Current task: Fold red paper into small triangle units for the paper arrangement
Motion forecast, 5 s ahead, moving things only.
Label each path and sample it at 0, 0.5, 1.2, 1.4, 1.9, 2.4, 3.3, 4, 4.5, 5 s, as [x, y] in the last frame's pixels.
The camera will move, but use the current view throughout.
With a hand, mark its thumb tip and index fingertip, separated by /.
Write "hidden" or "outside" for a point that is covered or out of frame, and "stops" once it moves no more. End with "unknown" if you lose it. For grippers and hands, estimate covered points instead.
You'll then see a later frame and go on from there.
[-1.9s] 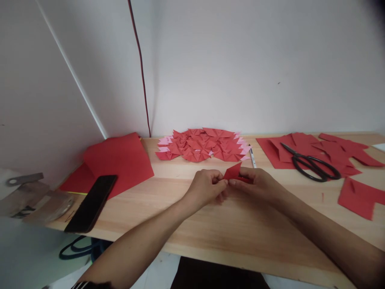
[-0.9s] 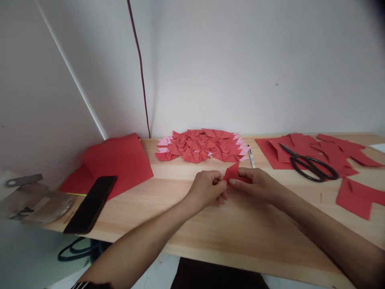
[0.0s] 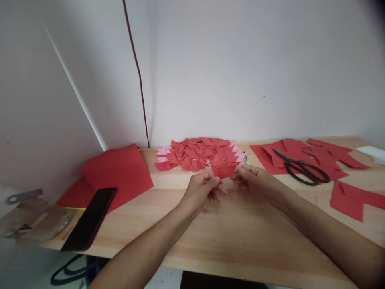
small folded red paper: [224, 167] [228, 169] [232, 177] [232, 177] [231, 178] [228, 178] [225, 177] stops
left hand: [223, 178]/[220, 185] [224, 181]/[222, 181] [228, 185]/[230, 184] [228, 186]/[229, 183] [229, 186]/[227, 183] [227, 183]/[222, 184] [220, 182]/[219, 183] [231, 183]/[223, 185] [230, 184]/[224, 190] [227, 180]/[221, 189]
right hand: [234, 172]/[233, 179] [231, 175]/[231, 181] [231, 181]/[233, 187] [231, 183]/[234, 188] [231, 183]/[233, 188] [229, 186]/[227, 187] [225, 188]/[227, 194] [228, 187]/[230, 190] [228, 186]/[227, 191] [227, 189]/[231, 196]

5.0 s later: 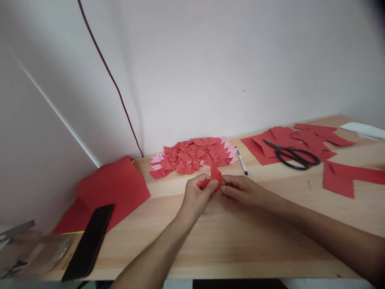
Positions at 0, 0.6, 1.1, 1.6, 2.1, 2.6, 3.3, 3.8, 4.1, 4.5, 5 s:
left hand: [219, 180]/[215, 190] [216, 178]/[215, 186] [216, 178]/[215, 186] [219, 180]/[216, 186] [220, 182]/[215, 189] [220, 182]/[216, 189] [220, 184]/[223, 189] [219, 184]/[223, 188] [219, 184]/[222, 188] [220, 185]/[219, 192] [221, 185]/[218, 192]

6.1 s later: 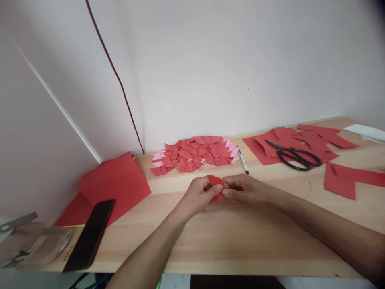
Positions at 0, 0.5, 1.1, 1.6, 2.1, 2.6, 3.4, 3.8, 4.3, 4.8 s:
left hand: [226, 185]/[221, 193] [223, 180]/[219, 192] [225, 183]/[218, 192] [224, 181]/[219, 190] [221, 181]/[218, 187] [220, 183]/[218, 188] [222, 183]/[219, 188] [222, 182]/[218, 187] [220, 182]/[216, 184] [217, 180]/[216, 184]

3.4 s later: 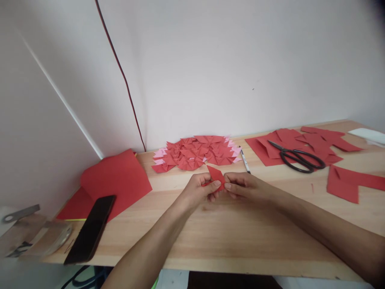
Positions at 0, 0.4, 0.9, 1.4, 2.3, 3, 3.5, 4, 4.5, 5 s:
small folded red paper: [217, 177] [217, 176] [216, 177] [217, 176] [216, 174] [224, 182] [225, 176] [225, 177] [221, 173] [220, 172]
left hand: [224, 182]/[221, 187] [224, 181]/[220, 186] [222, 181]/[218, 183] [220, 179]/[218, 183] [216, 173]/[214, 181] [224, 181]/[226, 189] [222, 189]/[224, 182] [225, 182]/[223, 188] [219, 177]/[221, 181] [222, 179]/[225, 179]
right hand: [225, 186]/[232, 193] [225, 184]/[233, 191] [224, 184]/[231, 191] [225, 184]/[233, 191] [227, 175]/[228, 182] [227, 183]/[214, 177] [227, 179]/[222, 179] [226, 175]/[231, 180] [230, 167]/[232, 173] [230, 174]/[226, 173]

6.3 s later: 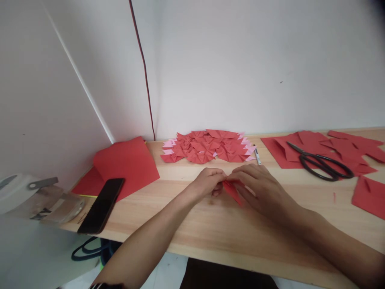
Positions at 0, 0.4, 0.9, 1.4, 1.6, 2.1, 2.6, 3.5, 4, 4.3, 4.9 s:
small folded red paper: [232, 190] [228, 196] [230, 200] [229, 201] [230, 202] [229, 200] [230, 199] [228, 201] stops
left hand: [231, 177]/[224, 183] [231, 182]/[225, 189] [234, 187]/[228, 194] [232, 189]/[231, 196] [233, 190]/[232, 197] [237, 186]/[231, 195] [235, 187]/[228, 195] [233, 188]/[227, 194] [235, 189]/[228, 195] [236, 187]/[228, 195] [234, 190]/[231, 198]
right hand: [239, 183]/[229, 183] [237, 186]/[232, 191] [236, 187]/[236, 194] [235, 191]/[234, 196] [234, 190]/[237, 197] [233, 187]/[234, 193] [233, 187]/[235, 194] [235, 187]/[235, 196] [235, 186]/[236, 195] [234, 187]/[237, 195] [234, 190]/[237, 199]

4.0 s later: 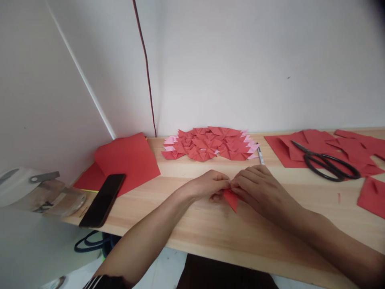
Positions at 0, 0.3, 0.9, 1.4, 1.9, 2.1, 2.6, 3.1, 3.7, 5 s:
small folded red paper: [231, 199] [230, 198] [230, 201] [230, 199] [230, 197] [230, 198] [230, 198] [230, 200] [231, 198] [238, 169]
left hand: [236, 187]/[229, 193] [237, 185]/[229, 192] [235, 187]/[232, 196] [238, 186]/[230, 193] [237, 184]/[228, 191] [236, 184]/[228, 192] [234, 185]/[225, 191] [236, 187]/[230, 193] [239, 183]/[227, 191] [232, 176]/[236, 169]
right hand: [237, 184]/[237, 193] [235, 185]/[238, 193] [236, 187]/[238, 197] [235, 186]/[238, 193] [235, 187]/[236, 191] [236, 185]/[238, 191] [236, 186]/[236, 191] [234, 186]/[238, 194] [236, 185]/[238, 191] [244, 171]/[241, 171]

